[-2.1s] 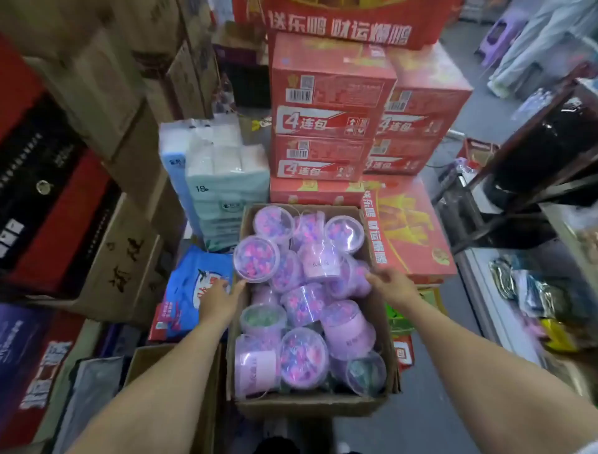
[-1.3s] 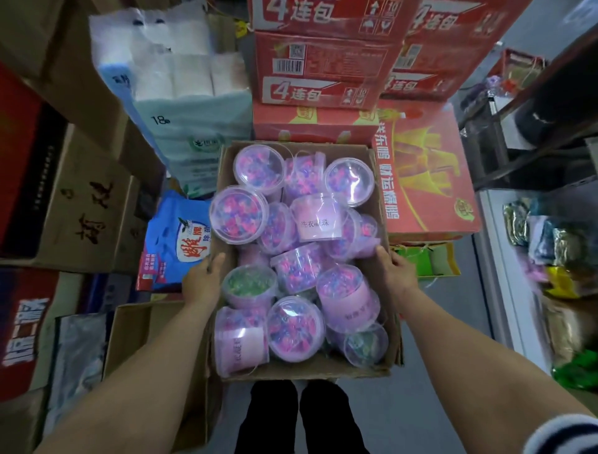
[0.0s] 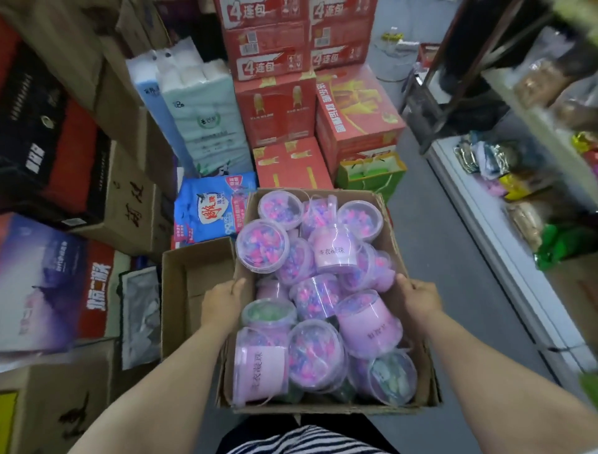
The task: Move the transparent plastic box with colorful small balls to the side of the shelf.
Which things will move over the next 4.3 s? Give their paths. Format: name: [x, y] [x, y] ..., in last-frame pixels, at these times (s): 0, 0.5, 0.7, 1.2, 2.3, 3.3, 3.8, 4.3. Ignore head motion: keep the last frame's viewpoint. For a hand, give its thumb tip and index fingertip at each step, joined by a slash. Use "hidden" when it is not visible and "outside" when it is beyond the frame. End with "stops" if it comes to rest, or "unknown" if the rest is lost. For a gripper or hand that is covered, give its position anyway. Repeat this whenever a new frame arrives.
open cardboard box of tubs: [323, 300] [404, 444] outside outside hidden hidden hidden hidden
clear tub of colorful beads: [261, 365] outside outside outside hidden hidden hidden hidden
clear tub of colorful beads: [367, 324] outside outside outside hidden hidden hidden hidden
clear tub of colorful beads: [263, 246] [377, 333] [479, 432] outside hidden hidden hidden hidden
clear tub of colorful beads: [335, 247] [463, 405] outside outside hidden hidden hidden hidden
clear tub of colorful beads: [316, 354] outside outside outside hidden hidden hidden hidden
clear tub of colorful beads: [365, 267] outside outside hidden hidden hidden hidden hidden
clear tub of colorful beads: [316, 297] [402, 430] outside outside hidden hidden hidden hidden
clear tub of colorful beads: [319, 213] [472, 354] outside hidden hidden hidden hidden hidden
left hand: [241, 279]/[240, 300] [335, 352]/[322, 362] [430, 442]/[400, 438] outside unknown
right hand: [398, 277]/[406, 298] outside outside unknown

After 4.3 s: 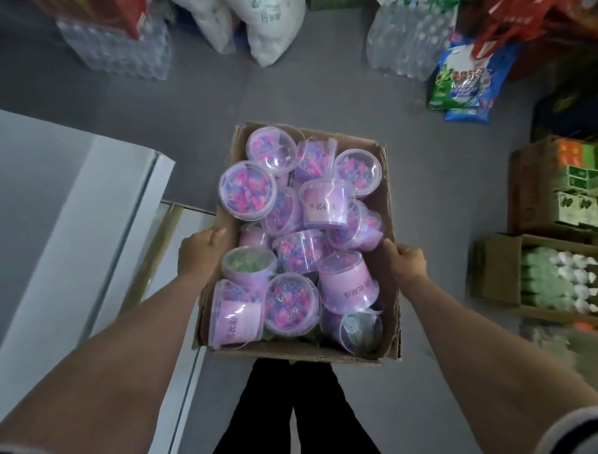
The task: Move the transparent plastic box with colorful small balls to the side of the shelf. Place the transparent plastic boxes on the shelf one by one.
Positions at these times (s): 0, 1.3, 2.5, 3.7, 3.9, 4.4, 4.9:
open cardboard box of tubs: [304, 243] [285, 269] stops
clear tub of colorful beads: [237, 315] [232, 341] [237, 343] hidden hidden hidden hidden
clear tub of colorful beads: [347, 282] [339, 306] [354, 296] hidden hidden hidden hidden
clear tub of colorful beads: [248, 190] [248, 204] stops
clear tub of colorful beads: [325, 203] [323, 219] stops
clear tub of colorful beads: [292, 304] [286, 316] stops
clear tub of colorful beads: [355, 227] [351, 239] stops
clear tub of colorful beads: [301, 252] [299, 265] stops
left hand: [220, 230]/[217, 248] [204, 316]/[209, 328] [245, 342]/[241, 351] unknown
right hand: [385, 241]/[390, 263] [331, 317]/[334, 285] [349, 310]/[374, 276] unknown

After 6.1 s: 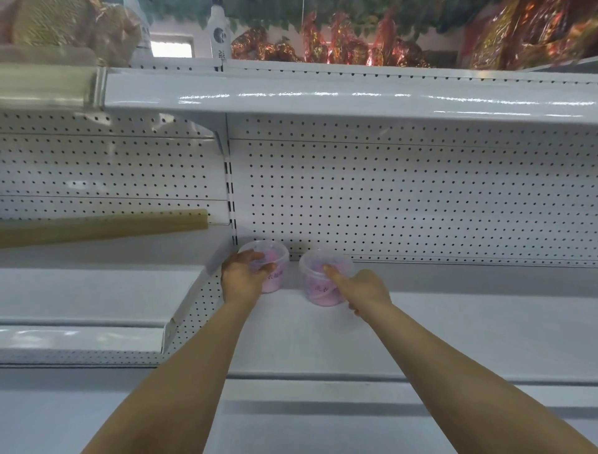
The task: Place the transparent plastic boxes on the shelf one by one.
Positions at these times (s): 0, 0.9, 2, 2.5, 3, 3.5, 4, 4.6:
clear tub of colorful beads: [265, 265] [264, 255] [262, 248] stops
clear tub of colorful beads: [325, 276] [314, 259] [313, 249] stops
left hand: [275, 268]/[266, 260] [270, 256]/[259, 246] outside/[553, 280] unknown
right hand: [325, 266]/[346, 289] [309, 263]/[317, 240] outside unknown

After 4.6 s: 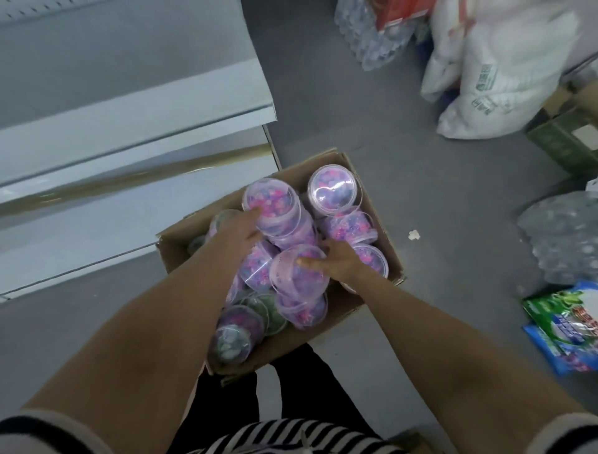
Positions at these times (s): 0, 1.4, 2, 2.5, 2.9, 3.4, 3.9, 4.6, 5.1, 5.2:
clear tub of colorful beads: [272, 206] outside hidden outside outside outside outside outside stops
clear tub of colorful beads: [299, 271] outside hidden hidden outside outside outside outside stops
left hand: [265, 209]/[260, 214] outside unknown
right hand: [293, 261]/[312, 249] outside unknown

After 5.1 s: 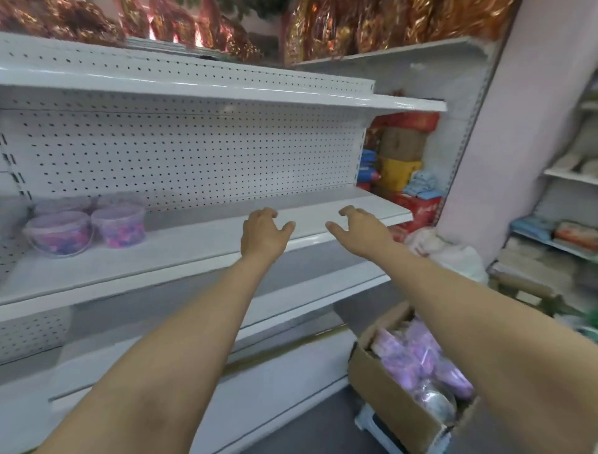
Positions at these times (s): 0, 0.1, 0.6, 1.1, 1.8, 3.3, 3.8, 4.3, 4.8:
clear tub of colorful beads: [402, 372] [402, 372] [402, 372] [402, 372] [398, 368] [395, 328] [318, 298] [158, 257] [30, 259]
clear tub of colorful beads: [454, 378] [454, 378] [454, 378] [454, 378] [455, 375] [440, 334] [364, 303] [233, 262] [133, 246]
left hand: [292, 220]/[276, 214] [330, 230]/[311, 220] [421, 271]/[402, 264] [406, 314]/[393, 320] [394, 346]/[389, 360] [390, 323]/[380, 335] [307, 294]/[293, 307] [145, 251]/[138, 266] [23, 244]/[24, 263]
right hand: [329, 222]/[343, 212] [366, 234]/[380, 225] [467, 277]/[479, 277] [449, 313]/[457, 325] [452, 360]/[470, 366] [447, 321]/[450, 330] [382, 289]/[377, 293] [248, 242]/[248, 251] [141, 228]/[157, 239]

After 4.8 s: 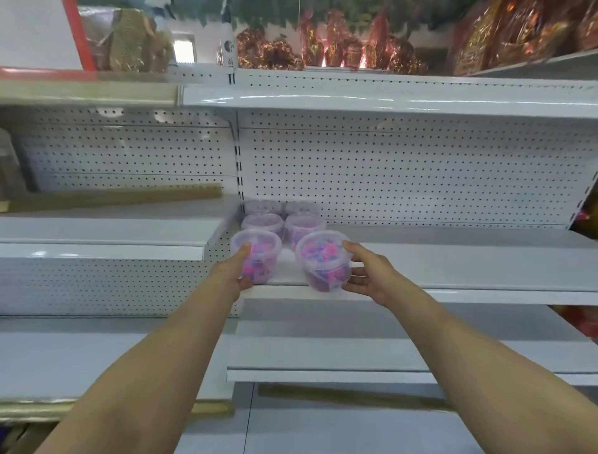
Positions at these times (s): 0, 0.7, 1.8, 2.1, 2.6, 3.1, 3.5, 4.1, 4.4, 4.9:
clear tub of colorful beads: [324, 259] [313, 254] [308, 253] [308, 253] [308, 253] hidden hidden hidden hidden hidden
left hand: [252, 241]/[245, 255] [266, 253]/[252, 246] [288, 243]/[273, 228] [373, 232]/[358, 219] outside outside outside outside outside outside
right hand: [342, 246]/[345, 258] [323, 238]/[333, 254] [323, 251]/[337, 225] [423, 245]/[438, 229] outside outside outside outside outside outside

